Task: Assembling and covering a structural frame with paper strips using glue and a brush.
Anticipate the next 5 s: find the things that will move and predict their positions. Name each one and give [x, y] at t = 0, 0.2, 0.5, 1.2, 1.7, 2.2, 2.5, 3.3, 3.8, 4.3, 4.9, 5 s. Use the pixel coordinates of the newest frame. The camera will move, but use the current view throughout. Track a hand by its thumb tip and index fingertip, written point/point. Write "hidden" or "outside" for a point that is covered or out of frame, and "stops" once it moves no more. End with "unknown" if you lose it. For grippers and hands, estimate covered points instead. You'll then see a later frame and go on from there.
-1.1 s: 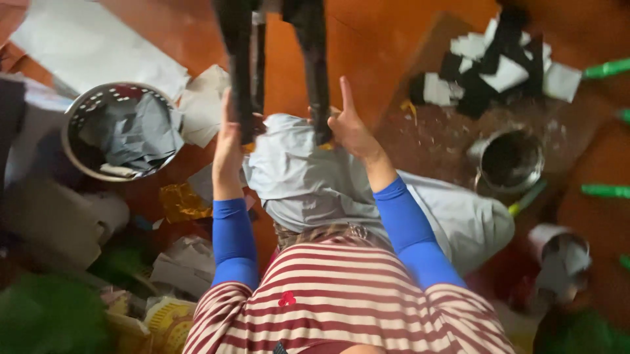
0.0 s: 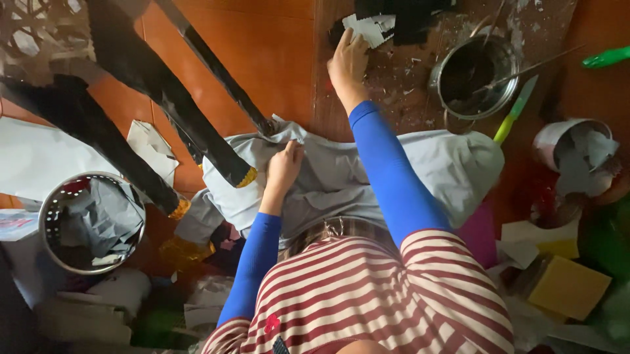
black-and-white paper strip with serrated edge: [368, 29] [364, 30] [357, 50] [358, 89] [354, 99] [332, 86] [341, 93] [329, 92] [338, 93] [330, 96] [332, 122] [330, 120]
black-and-white paper strip: hidden hidden hidden [346, 60] [354, 69] [355, 84] [361, 73] [346, 65] [349, 74] [352, 83] [350, 74] [348, 72]
thin glue brush: [524, 71] [524, 71] [524, 71] [524, 71] [482, 91] [450, 107] [430, 95] [322, 78] [339, 158] [337, 172] [342, 113] [335, 112]
left hand: [301, 149]/[298, 145] [301, 149]/[297, 145] [300, 145]/[298, 139] [323, 118]/[318, 108] [319, 117]/[322, 107] [321, 114]/[321, 107] [324, 120]/[333, 111] [325, 124]/[333, 111] [325, 119]/[335, 118] [321, 116]/[331, 112] [321, 145]/[333, 141] [320, 142]/[332, 141]
right hand: [340, 46]/[353, 25] [354, 39]/[360, 28] [348, 73]/[349, 69] [357, 142]/[356, 114] [505, 59]/[510, 56] [448, 115]/[455, 103] [424, 99]/[418, 93] [350, 93]/[344, 79] [364, 180]/[360, 163] [351, 188]/[350, 178] [353, 128]/[348, 114] [345, 125]/[341, 112]

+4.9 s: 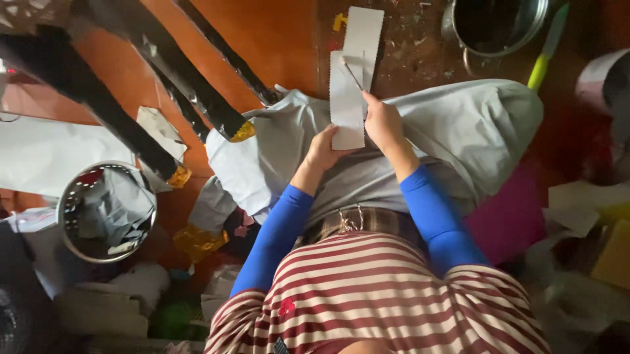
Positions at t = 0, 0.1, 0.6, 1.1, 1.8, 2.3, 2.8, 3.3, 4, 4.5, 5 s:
black-and-white paper strip with serrated edge: [345, 100] [343, 99] [341, 98] [338, 93] [316, 101] [218, 113] outside [61, 14] [64, 32] [63, 32] [78, 22]
black-and-white paper strip: [363, 47] [361, 45] [359, 43] [353, 38] [299, 94] stops
thin glue brush: [356, 82] [348, 82] [349, 78] [435, 49] hidden hidden hidden hidden hidden hidden hidden
left hand: [335, 126]/[347, 122] [334, 124]/[346, 122] [330, 121]/[342, 119] [324, 119]/[335, 115] [279, 97]/[293, 91] [152, 174]/[130, 173] outside outside outside/[21, 63] outside/[2, 59] outside/[21, 52]
right hand: [368, 105]/[363, 91] [360, 103]/[355, 90] [361, 101]/[355, 85] [425, 61]/[424, 43] [323, 102]/[308, 98] [269, 102]/[252, 90] outside outside outside/[77, 42] [88, 4]/outside outside

